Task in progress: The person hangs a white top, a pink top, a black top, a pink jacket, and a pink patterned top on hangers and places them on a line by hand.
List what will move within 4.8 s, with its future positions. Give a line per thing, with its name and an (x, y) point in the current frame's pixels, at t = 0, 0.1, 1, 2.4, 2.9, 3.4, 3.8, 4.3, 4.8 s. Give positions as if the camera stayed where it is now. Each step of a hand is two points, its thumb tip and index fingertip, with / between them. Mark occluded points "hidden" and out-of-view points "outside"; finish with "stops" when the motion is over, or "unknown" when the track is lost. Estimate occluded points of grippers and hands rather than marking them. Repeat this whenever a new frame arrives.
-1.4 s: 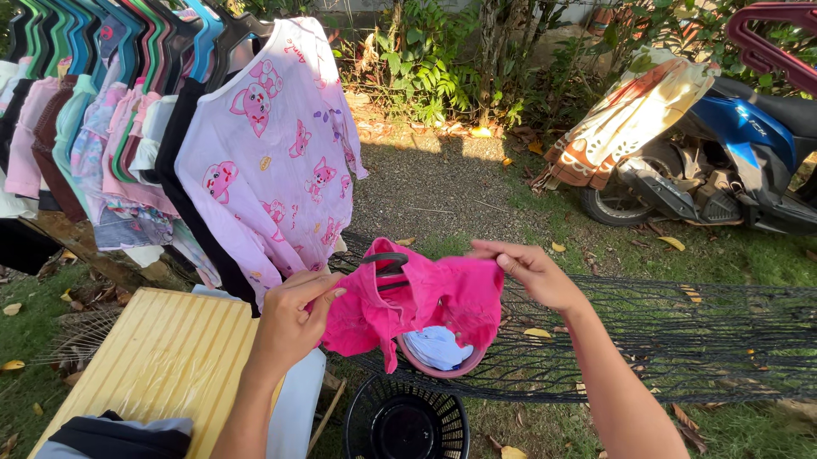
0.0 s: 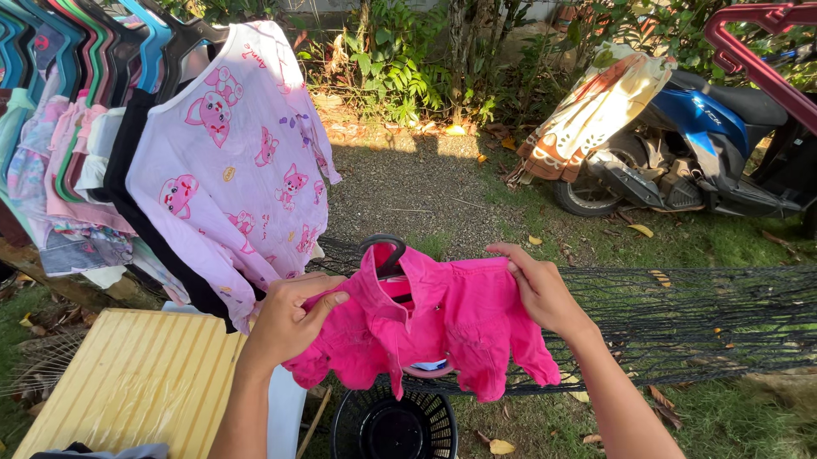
bright pink collared top: (421, 316) (420, 310) (449, 286) (478, 141) (396, 173) (300, 181) (267, 161) (270, 170) (270, 170)
black plastic hanger: (389, 261) (381, 253) (455, 224) (476, 23) (392, 20) (259, 2) (229, 6) hidden hidden
left hand: (342, 295)/(345, 276) (337, 292)/(342, 272) (392, 268)/(388, 239) (395, 168)/(389, 153) (368, 195)/(360, 176) (215, 244)/(205, 223) (143, 301)/(126, 281) (103, 406)/(90, 400) outside
right hand: (512, 268)/(490, 251) (513, 263)/(495, 243) (520, 240)/(522, 227) (551, 75)/(555, 67) (430, 149)/(425, 106) (254, 151)/(265, 105) (202, 159)/(225, 109) (98, 366)/(75, 321) outside/(57, 433)

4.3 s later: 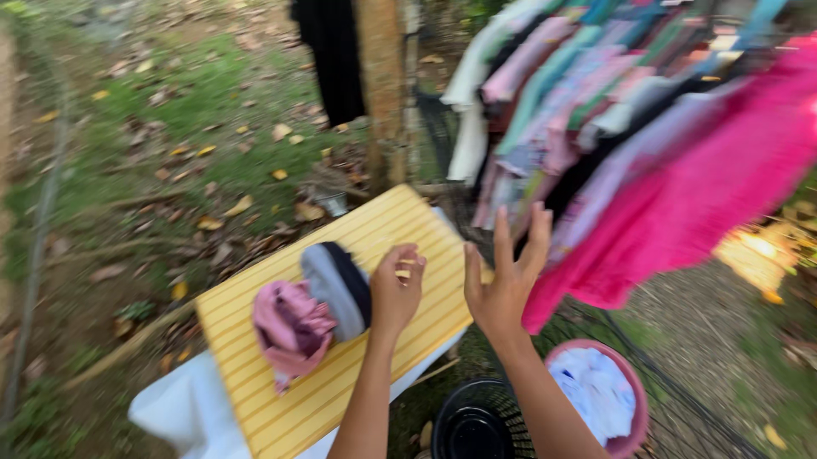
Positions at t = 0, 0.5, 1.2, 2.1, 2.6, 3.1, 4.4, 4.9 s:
pink jacket with maroon panels: (291, 329) (294, 306) (283, 304) (400, 269) (619, 337) outside outside outside
left hand: (422, 258)/(416, 247) (352, 321)/(286, 300) (292, 326)/(271, 318) (347, 281)/(351, 256) (510, 290)/(528, 283) (651, 335)/(652, 350) (738, 377)/(698, 378) (749, 366)/(756, 385)
right hand: (476, 243)/(510, 210) (384, 275)/(389, 250) (389, 278)/(393, 257) (466, 265)/(484, 225) (661, 332)/(683, 294) outside outside unknown

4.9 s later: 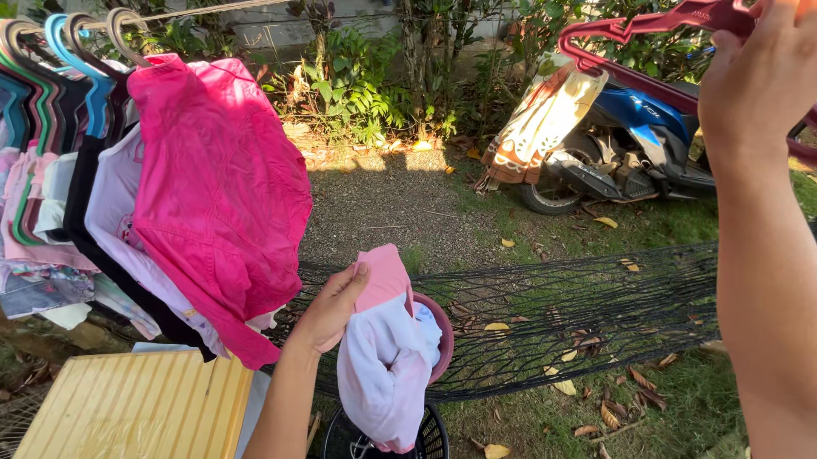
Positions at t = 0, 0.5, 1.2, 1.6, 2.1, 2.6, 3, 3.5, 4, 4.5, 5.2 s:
pink jacket with maroon panels: (386, 347) (369, 335) (353, 317) (375, 337) (395, 328) (445, 338) (419, 350) (374, 347) (316, 353) (337, 313) (347, 254)
dark red plastic hanger: (715, 45) (687, 62) (561, 263) (449, 317) (465, 286) (462, 295) (457, 290) (399, 280) (312, 280) (355, 279) (362, 210)
left hand: (363, 268)/(384, 271) (337, 261)/(362, 257) (342, 280)/(334, 239) (375, 313)/(376, 263) (479, 358)/(473, 313) (454, 324)/(418, 301) (422, 316)/(419, 307) (375, 313)/(359, 324) (267, 316)/(263, 321) (315, 310)/(308, 311) (307, 231)/(309, 225)
right hand: (724, 57)/(761, 25) (695, 60)/(721, 45) (552, 247)/(566, 230) (449, 309)/(460, 289) (461, 312)/(462, 298) (475, 313)/(481, 301) (460, 301)/(467, 284) (430, 349)/(425, 352) (409, 311)/(399, 288) (387, 248)/(390, 235) (424, 220)/(420, 195)

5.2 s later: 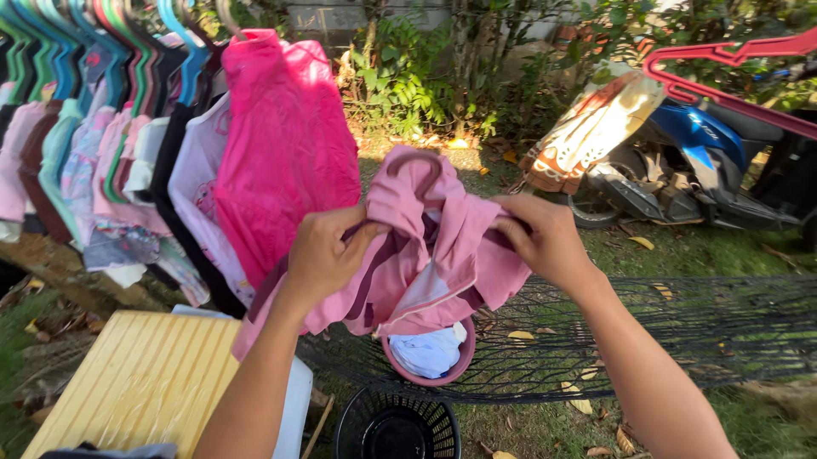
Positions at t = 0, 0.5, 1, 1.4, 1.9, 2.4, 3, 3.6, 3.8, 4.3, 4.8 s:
pink jacket with maroon panels: (415, 249) (507, 205) (548, 155) (545, 147) (522, 164) (485, 174) (529, 208) (512, 196) (504, 192) (508, 233) (496, 248)
dark red plastic hanger: (424, 204) (503, 99) (562, 59) (564, 47) (540, 77) (525, 110) stops
left hand: (379, 222)/(380, 215) (460, 118)/(455, 117) (525, 58)/(513, 59) (519, 49)/(494, 58) (466, 148)/(439, 121) (422, 255)/(428, 256) (457, 312)/(465, 310) (458, 336)/(468, 326) (470, 342)/(471, 341) (464, 389)/(465, 395) (456, 413)/(455, 422)
right hand: (497, 223)/(497, 197) (610, 128)/(606, 105) (645, 79)/(650, 65) (652, 72)/(654, 58) (627, 134)/(658, 89) (474, 299)/(477, 290) (476, 326)/(485, 339) (505, 345)/(488, 342) (498, 355)/(493, 367) (482, 409)/(480, 399) (474, 427)/(473, 426)

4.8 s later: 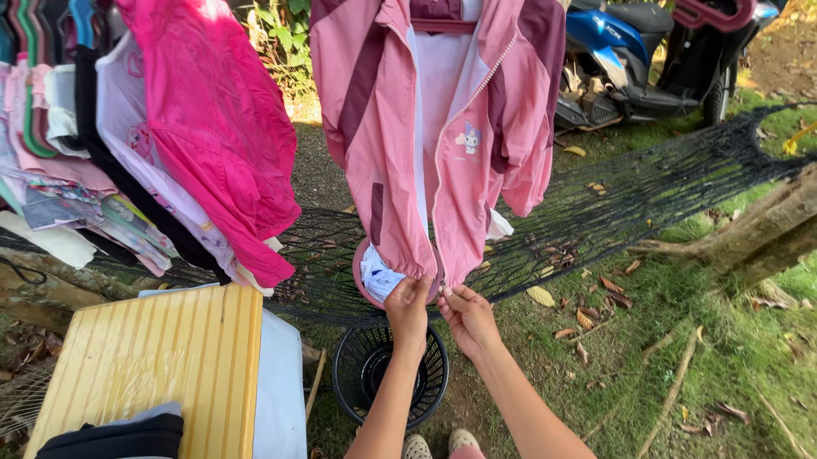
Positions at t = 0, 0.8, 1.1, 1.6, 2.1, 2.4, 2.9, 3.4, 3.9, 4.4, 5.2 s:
pink jacket with maroon panels: (434, 128) (439, 123) (435, 122) (439, 114) (437, 111) (438, 110) (438, 107) (437, 110) (439, 105) (442, 109) (447, 114)
left hand: (429, 276)/(429, 285) (461, 264)/(457, 268) (468, 258)/(464, 267) (471, 253)/(466, 250) (479, 245)/(470, 239) (485, 248)/(476, 234) (472, 239)/(464, 234) (475, 249)/(471, 245) (475, 265)/(471, 257) (477, 269)/(473, 261) (477, 269)/(476, 265)
right hand: (448, 290)/(447, 289) (471, 295)/(480, 292) (486, 289)/(490, 285) (487, 276)/(495, 274) (487, 266)/(489, 267) (490, 263)/(489, 268) (500, 255)/(494, 259) (498, 263)/(494, 264) (491, 268)/(488, 267) stops

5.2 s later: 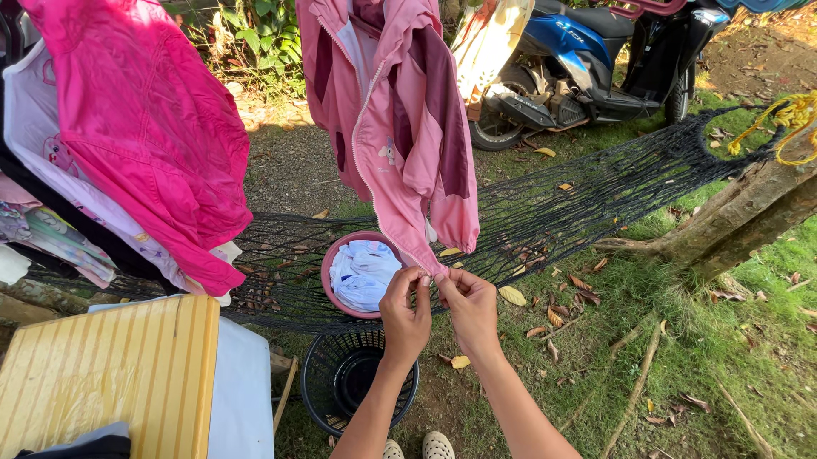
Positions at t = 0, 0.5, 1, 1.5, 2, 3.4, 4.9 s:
pink jacket with maroon panels: (389, 121) (387, 118) (386, 117) (381, 116) (390, 98) (374, 126) (379, 127)
left hand: (423, 278)/(423, 273) (421, 282)/(420, 279) (424, 288)/(423, 282) (388, 268)/(386, 266) (364, 201)/(368, 199) (404, 275)/(401, 281) (409, 273)/(409, 282)
right hand: (439, 277)/(434, 276) (436, 281)/(433, 279) (439, 282)/(430, 286) (448, 277)/(443, 281) (460, 280)/(454, 281) (422, 280)/(417, 282) (422, 276)/(420, 280)

